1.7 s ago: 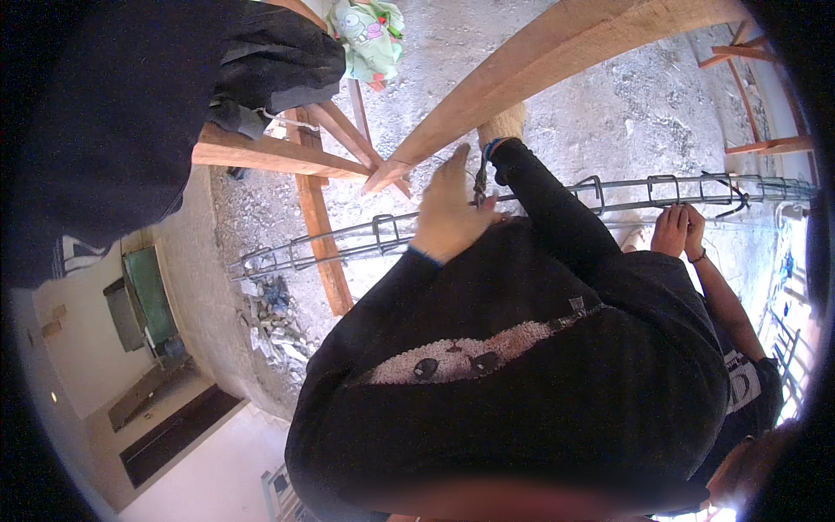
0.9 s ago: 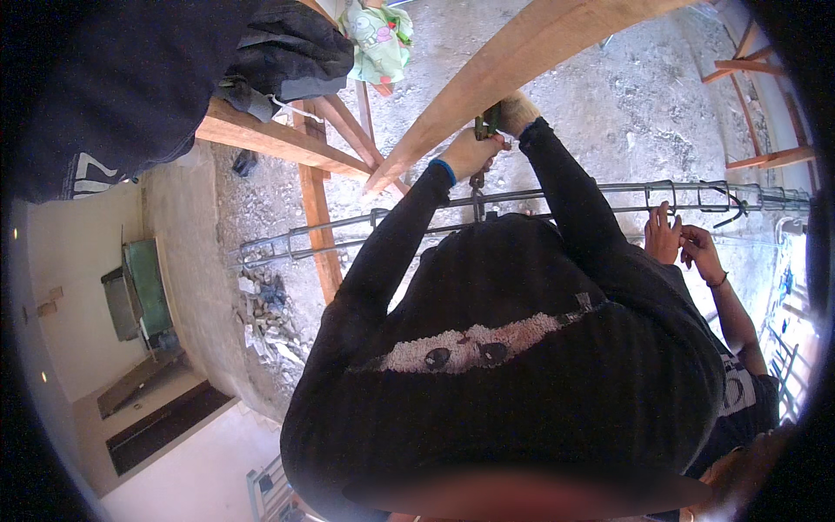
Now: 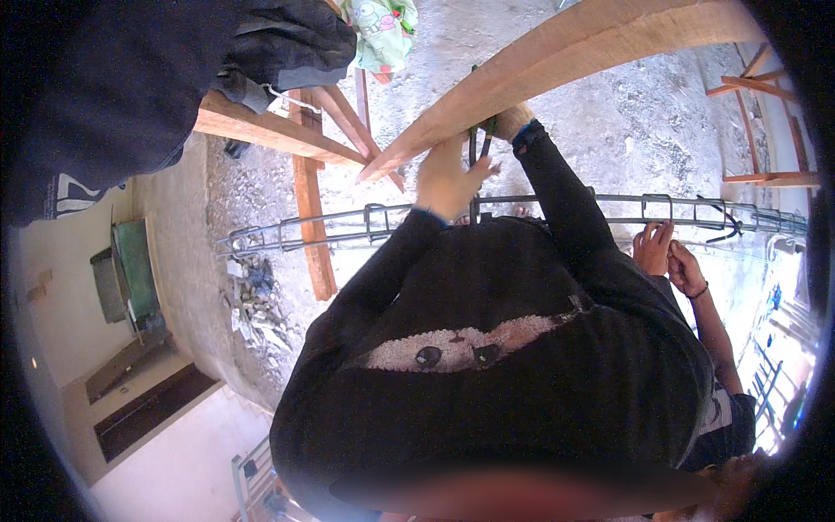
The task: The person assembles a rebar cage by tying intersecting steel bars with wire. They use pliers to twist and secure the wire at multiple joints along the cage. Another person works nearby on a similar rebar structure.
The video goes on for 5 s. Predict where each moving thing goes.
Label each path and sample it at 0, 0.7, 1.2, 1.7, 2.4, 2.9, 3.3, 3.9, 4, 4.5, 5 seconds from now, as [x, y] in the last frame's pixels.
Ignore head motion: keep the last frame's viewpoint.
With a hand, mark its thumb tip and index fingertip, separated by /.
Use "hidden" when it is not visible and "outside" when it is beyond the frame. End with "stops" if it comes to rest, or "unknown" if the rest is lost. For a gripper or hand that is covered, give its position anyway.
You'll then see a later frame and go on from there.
green-handled pliers: [479, 141] [484, 147] [479, 151] [467, 127] [472, 143] [479, 146] [477, 148] [484, 153] [483, 150] [480, 142] [479, 149]
left hand: [486, 159]/[468, 156] [477, 215]/[474, 220] [475, 187]/[452, 165] [483, 136]/[472, 134] [493, 141]/[484, 154] [494, 133]/[491, 137] [500, 141]/[498, 146] [479, 140]/[492, 152] [477, 139]/[492, 152] [493, 142]/[489, 139] [494, 139]/[494, 144]
right hand: [468, 116]/[463, 96] [473, 108]/[470, 84] [464, 90]/[473, 74] [454, 90]/[455, 90] [459, 103]/[458, 88] [473, 104]/[466, 100] [465, 107]/[457, 95] [501, 79]/[475, 82] [498, 78]/[467, 81] [462, 112]/[456, 88] [473, 119]/[465, 104]

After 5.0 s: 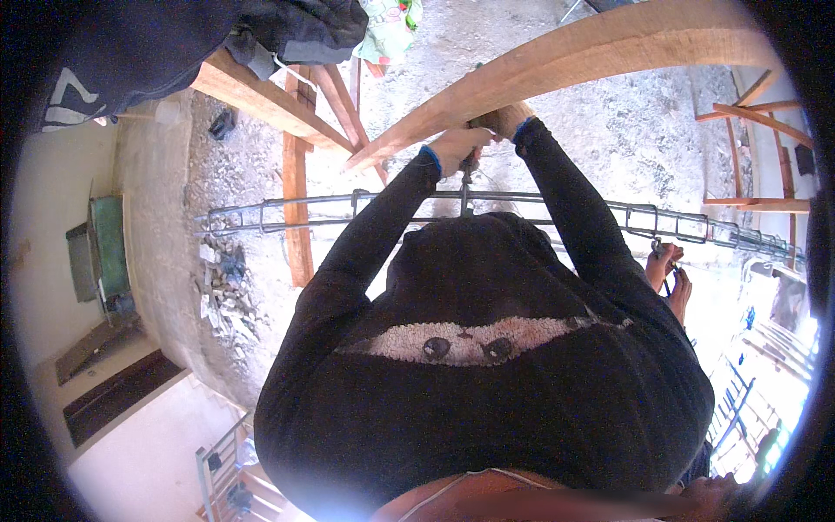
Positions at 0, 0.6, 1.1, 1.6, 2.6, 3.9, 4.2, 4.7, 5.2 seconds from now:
green-handled pliers: [472, 146] [468, 140] [470, 141] [472, 136] [477, 144] [498, 159] [490, 154] [487, 144] [490, 143]
left hand: [489, 138]/[489, 143] [487, 139]/[480, 145] [487, 148]/[463, 131] [495, 146]/[483, 139] [477, 141]/[474, 146] [467, 209]/[451, 201] [494, 156]/[488, 153] [475, 119]/[471, 137] [482, 121]/[468, 134]
right hand: [469, 117]/[462, 101] [462, 120]/[452, 100] [459, 119]/[445, 91] [460, 115]/[456, 95] [466, 111]/[457, 86] [491, 82]/[502, 70] [493, 88]/[499, 74] [486, 110]/[480, 97] [492, 87]/[486, 90]

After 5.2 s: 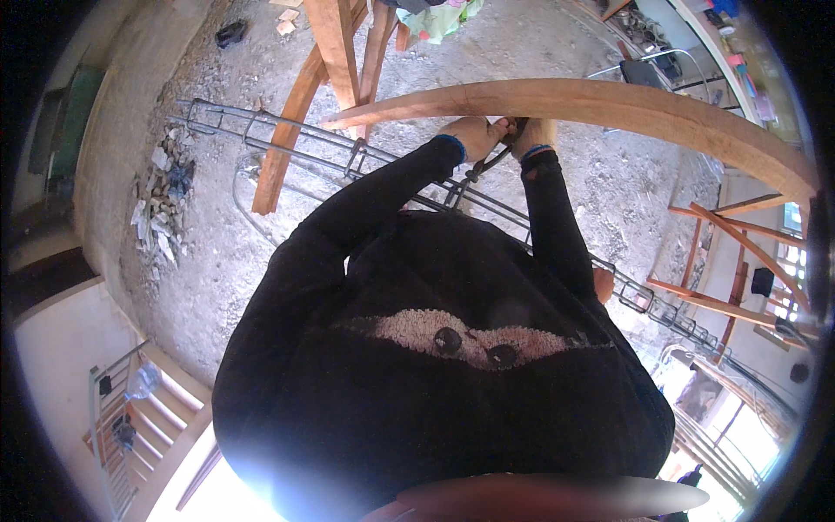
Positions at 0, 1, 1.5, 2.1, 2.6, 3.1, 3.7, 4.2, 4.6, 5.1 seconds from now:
green-handled pliers: [497, 149] [514, 137] [495, 143] [497, 144] [494, 144] [494, 144] [482, 142] [486, 142] stops
left hand: [502, 126]/[480, 132] [522, 159]/[494, 156] [498, 118]/[492, 126] [496, 113]/[493, 123] [500, 115]/[492, 137] [501, 124]/[483, 132] [489, 161]/[473, 152] [492, 166]/[477, 151] [491, 162]/[470, 155] [492, 157]/[476, 151]
right hand: [522, 102]/[514, 102] [522, 115]/[519, 102] [542, 107]/[524, 93] [545, 113]/[524, 94] [537, 103]/[520, 102] [531, 105]/[520, 111] [504, 99]/[493, 100] [526, 98]/[508, 98] [533, 100]/[524, 111] [497, 120]/[504, 111]

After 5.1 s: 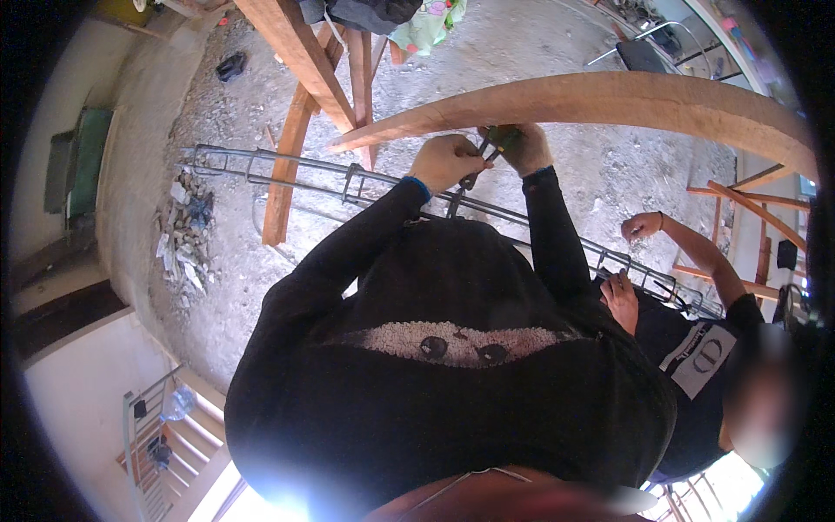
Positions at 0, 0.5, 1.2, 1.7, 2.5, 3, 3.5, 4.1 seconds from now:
green-handled pliers: [485, 153] [479, 150] [476, 150] [481, 148] [486, 154] [485, 159] [472, 175] [481, 149]
left hand: [485, 167]/[470, 162] [481, 171]/[462, 160] [476, 170]/[455, 160] [480, 170]/[462, 159] [460, 213]/[449, 211] [452, 215]/[446, 212] [510, 166]/[506, 138] [497, 150]/[491, 158]
right hand: [488, 127]/[494, 116] [501, 127]/[491, 113] [528, 99]/[495, 81] [506, 104]/[478, 100] [488, 108]/[487, 103] [479, 99]/[478, 98] [471, 94]/[472, 92] [482, 97]/[478, 93]

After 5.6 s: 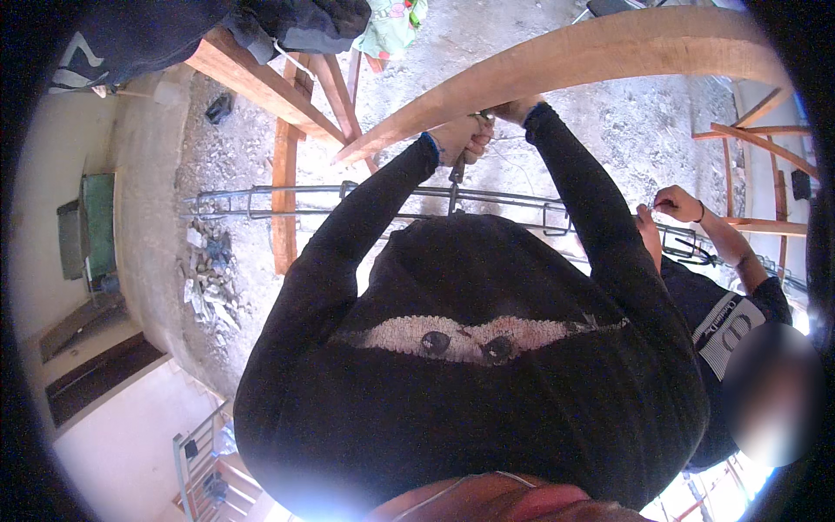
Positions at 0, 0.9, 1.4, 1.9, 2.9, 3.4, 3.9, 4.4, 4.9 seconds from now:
green-handled pliers: [470, 141] [489, 125] [493, 136] [493, 135] [493, 114] [467, 141] [474, 141] [478, 125] [469, 139]
left hand: [490, 131]/[478, 132] [504, 141]/[489, 134] [499, 161]/[499, 157] [489, 127]/[493, 133] [508, 130]/[479, 129] [494, 120]/[479, 125] [496, 120]/[491, 129] [495, 128]/[480, 111] [485, 127]/[482, 128]
right hand: [474, 92]/[465, 82] [485, 110]/[486, 90] [561, 75]/[505, 63] [536, 65]/[517, 71] [495, 59]/[496, 61] [503, 78]/[487, 70] [481, 96]/[478, 84] [462, 88]/[464, 69] [476, 88]/[472, 70]

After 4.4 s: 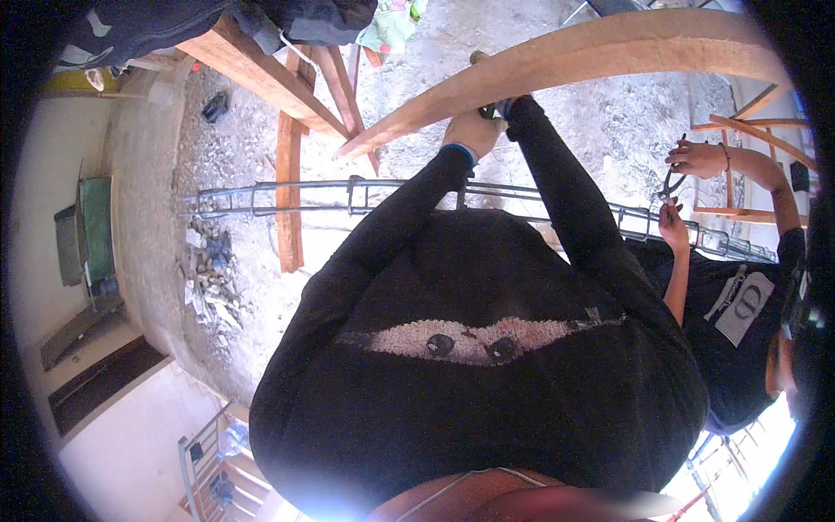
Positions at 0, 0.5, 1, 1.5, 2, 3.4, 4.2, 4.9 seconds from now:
green-handled pliers: [484, 117] [477, 132] [488, 123] [480, 134] [490, 131] [493, 123] [497, 122] [503, 126]
left hand: [502, 121]/[487, 104] [495, 120]/[490, 120] [511, 125]/[499, 105] [500, 123]/[492, 125] [514, 134]/[499, 112] [515, 141]/[494, 108] [512, 120]/[510, 129] [517, 142]/[511, 146]
right hand: [467, 80]/[469, 62] [483, 80]/[478, 63] [484, 80]/[490, 61] [490, 90]/[488, 72] [485, 87]/[490, 62] [498, 78]/[503, 65] [536, 68]/[512, 60] [558, 75]/[524, 72]

